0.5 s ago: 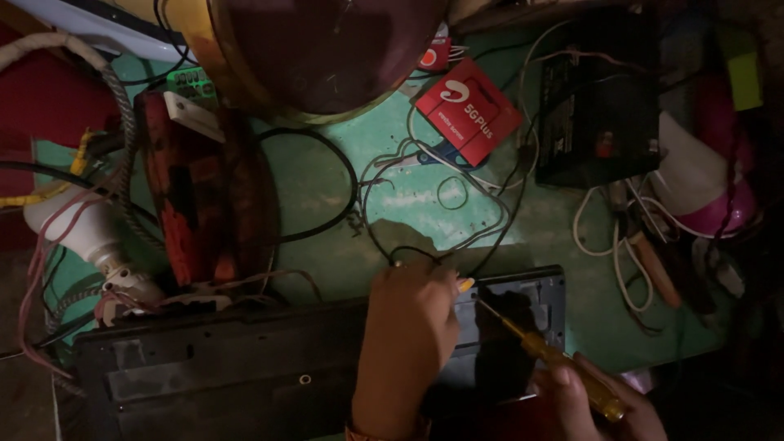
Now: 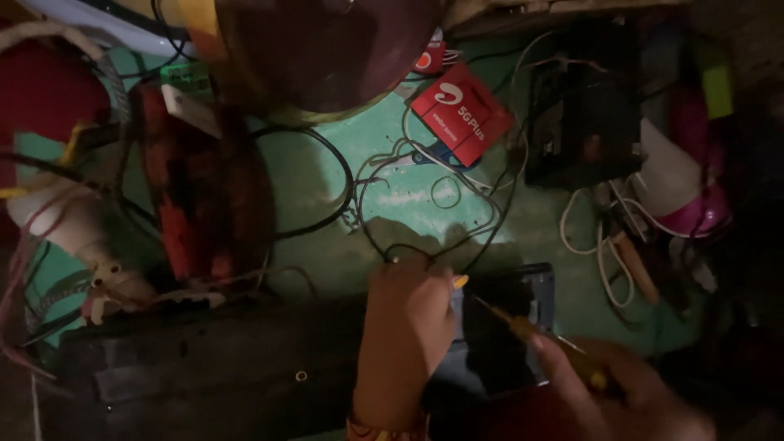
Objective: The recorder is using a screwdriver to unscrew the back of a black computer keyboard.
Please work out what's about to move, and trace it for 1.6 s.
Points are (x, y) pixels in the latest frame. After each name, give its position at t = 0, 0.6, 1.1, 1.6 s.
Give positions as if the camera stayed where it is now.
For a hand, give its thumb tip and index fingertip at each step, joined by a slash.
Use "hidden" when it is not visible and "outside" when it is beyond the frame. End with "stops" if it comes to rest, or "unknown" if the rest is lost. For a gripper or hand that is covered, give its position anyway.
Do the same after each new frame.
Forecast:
yellow-handled screwdriver: (539, 342) (516, 312) (509, 298) (546, 326)
right hand: (553, 361)/(562, 350) (526, 338)/(527, 322) (543, 328)/(515, 295) (556, 350)/(550, 319)

